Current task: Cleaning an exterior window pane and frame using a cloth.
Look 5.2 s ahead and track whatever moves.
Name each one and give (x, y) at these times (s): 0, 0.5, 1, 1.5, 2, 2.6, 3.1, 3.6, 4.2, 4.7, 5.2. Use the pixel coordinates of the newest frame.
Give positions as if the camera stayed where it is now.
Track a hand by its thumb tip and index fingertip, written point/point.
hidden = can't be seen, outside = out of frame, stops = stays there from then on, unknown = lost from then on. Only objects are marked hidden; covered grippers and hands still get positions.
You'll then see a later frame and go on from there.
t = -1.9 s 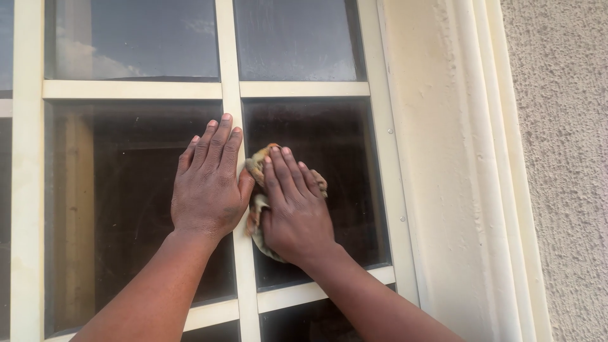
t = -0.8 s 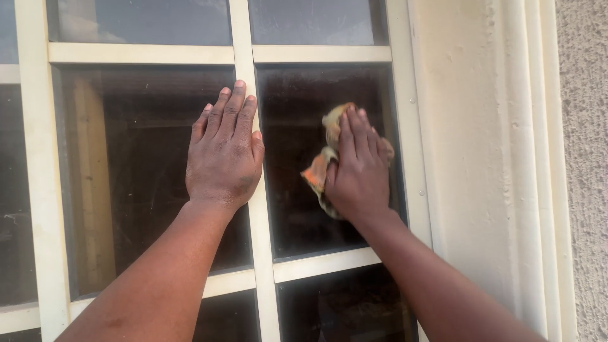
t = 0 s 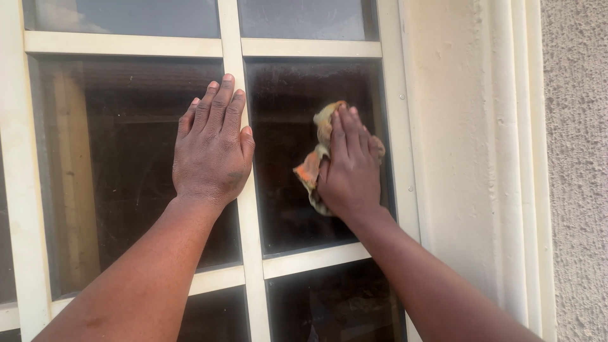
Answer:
green and orange cloth: (328, 157) (276, 192) (321, 157) (269, 195) (266, 200) (296, 324) (274, 327) (272, 262) (328, 245) (353, 325) (281, 315)
left hand: (247, 127)/(240, 94) (244, 129)/(238, 93) (248, 132)/(241, 97) (250, 141)/(240, 104) (243, 239)/(243, 185) outside/(244, 229) (224, 320)/(240, 233) outside/(245, 232) outside/(244, 235) outside/(244, 232) outside/(240, 237)
right hand: (329, 153)/(337, 105) (276, 201)/(277, 152) (320, 155)/(327, 110) (271, 209)/(270, 162) (274, 222)/(255, 173) (308, 271)/(282, 250) outside/(271, 328) (280, 299)/(276, 276) (287, 260)/(308, 237) (354, 316)/(362, 293) outside

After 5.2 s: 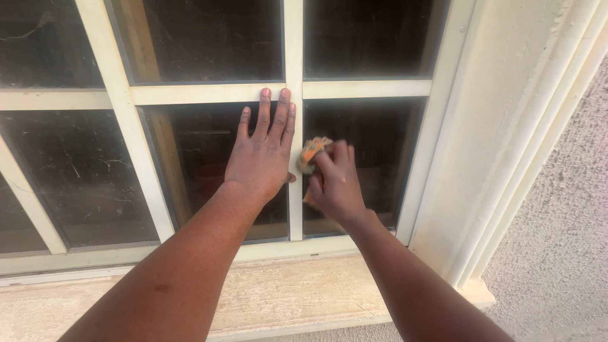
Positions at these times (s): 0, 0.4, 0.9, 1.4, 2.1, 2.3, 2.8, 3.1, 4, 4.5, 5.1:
green and orange cloth: (315, 161) (374, 126) (331, 193) (313, 151) (358, 118) (314, 173) (384, 144) (312, 152) (299, 149) (360, 164) (293, 214)
left hand: (289, 176)/(292, 108) (290, 176)/(292, 109) (288, 174)/(291, 106) (287, 175)/(289, 107) (288, 173)/(290, 105) (287, 173)/(289, 105) (285, 178)/(286, 112) (284, 176)/(286, 111) (284, 177)/(271, 109) (279, 179)/(279, 109) (278, 176)/(279, 110)
right hand: (317, 184)/(319, 178) (360, 127)/(369, 116) (347, 188)/(349, 178) (308, 158)/(309, 150) (342, 126)/(349, 115) (317, 171)/(321, 169) (376, 151)/(384, 142) (307, 166)/(303, 154) (300, 156)/(295, 142) (360, 156)/(366, 149) (305, 217)/(307, 214)

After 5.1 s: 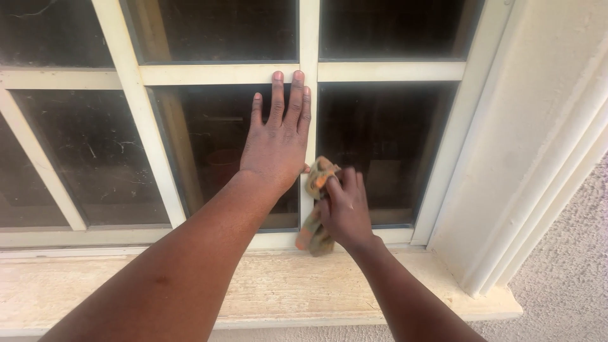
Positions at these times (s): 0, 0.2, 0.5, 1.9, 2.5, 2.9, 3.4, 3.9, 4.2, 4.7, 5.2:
green and orange cloth: (318, 201) (349, 192) (347, 125) (315, 221) (320, 221) (321, 222) (381, 236) (334, 210) (375, 239) (352, 226) (320, 211)
left hand: (304, 161)/(309, 90) (303, 162)/(308, 91) (305, 160)/(301, 88) (292, 203)/(302, 164) (299, 209)/(306, 161) (299, 218)/(305, 162) (302, 221)/(306, 163) (302, 224)/(300, 166) (303, 224)/(298, 166) (305, 219)/(297, 161) (301, 228)/(301, 169)
right hand: (330, 205)/(333, 202) (355, 180)/(360, 176) (332, 137)/(339, 124) (319, 219)/(324, 221) (325, 215)/(330, 216) (331, 217)/(333, 213) (398, 213)/(401, 210) (340, 217)/(339, 216) (389, 214)/(392, 212) (356, 211)/(358, 209) (329, 221)/(331, 216)

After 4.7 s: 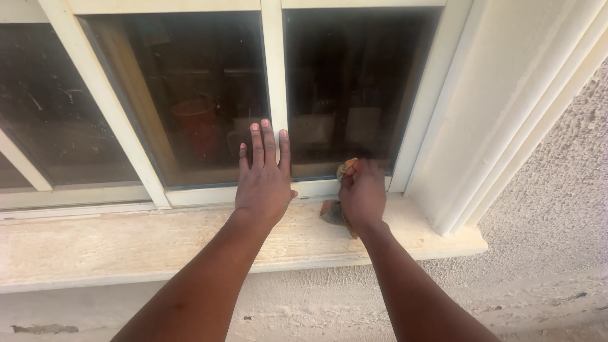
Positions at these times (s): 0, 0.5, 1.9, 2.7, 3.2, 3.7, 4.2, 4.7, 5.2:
green and orange cloth: (341, 197) (310, 182) (258, 149) (280, 189) (260, 196) (258, 188) (277, 186) (201, 197) (188, 201)
left hand: (295, 190)/(286, 132) (291, 199)/(290, 141) (237, 169)/(250, 166) (265, 195)/(269, 180) (256, 195)/(250, 182) (249, 181)/(238, 172) (273, 188)/(261, 180) (190, 199)/(168, 181) (172, 191)/(149, 177)
right hand: (345, 182)/(347, 180) (318, 192)/(321, 187) (255, 122)/(260, 112) (263, 122)/(267, 121) (270, 126)/(284, 112) (273, 122)/(287, 112) (270, 124)/(282, 114) (274, 125)/(287, 112) (278, 127)/(288, 111)

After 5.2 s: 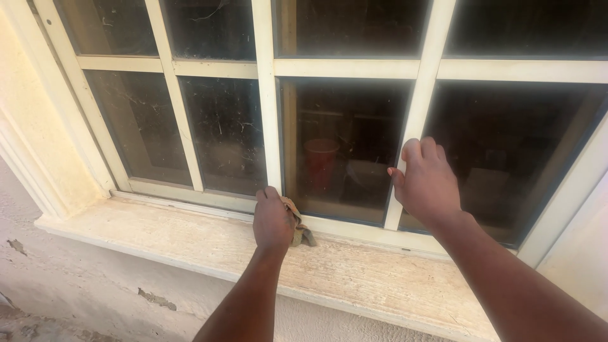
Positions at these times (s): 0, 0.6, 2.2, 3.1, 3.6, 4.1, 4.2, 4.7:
green and orange cloth: (298, 225) (288, 166) (277, 158) (303, 134) (344, 144) (271, 140) (300, 143) (377, 157)
left hand: (288, 213)/(275, 198) (288, 134)/(274, 116) (274, 108)/(265, 99) (308, 89)/(299, 73) (323, 77)/(320, 53) (288, 70)/(282, 60) (317, 73)/(314, 58) (339, 78)/(339, 55)

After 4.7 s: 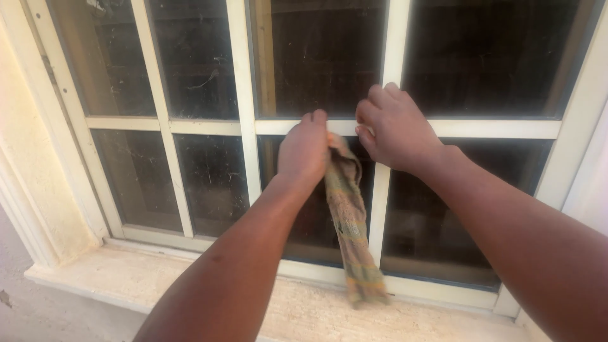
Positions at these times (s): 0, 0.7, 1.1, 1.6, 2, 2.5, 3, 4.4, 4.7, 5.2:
green and orange cloth: (350, 217) (278, 203) (358, 222) (347, 230) (310, 206) (372, 225) (360, 247) (361, 298) (361, 274) (361, 249)
left hand: (314, 148)/(312, 131) (294, 153)/(293, 140) (347, 157)/(347, 142) (316, 156)/(311, 154) (346, 163)/(341, 152) (374, 206)/(373, 192) (373, 187)/(369, 164) (336, 288)/(362, 260) (353, 233)/(370, 214) (370, 200)/(376, 189)
right hand: (360, 132)/(365, 123) (348, 134)/(364, 125) (363, 125)/(363, 124) (358, 134)/(360, 128) (362, 137)/(365, 130) (366, 138)/(365, 131) (371, 133)/(371, 131) (376, 132)/(376, 129) stops

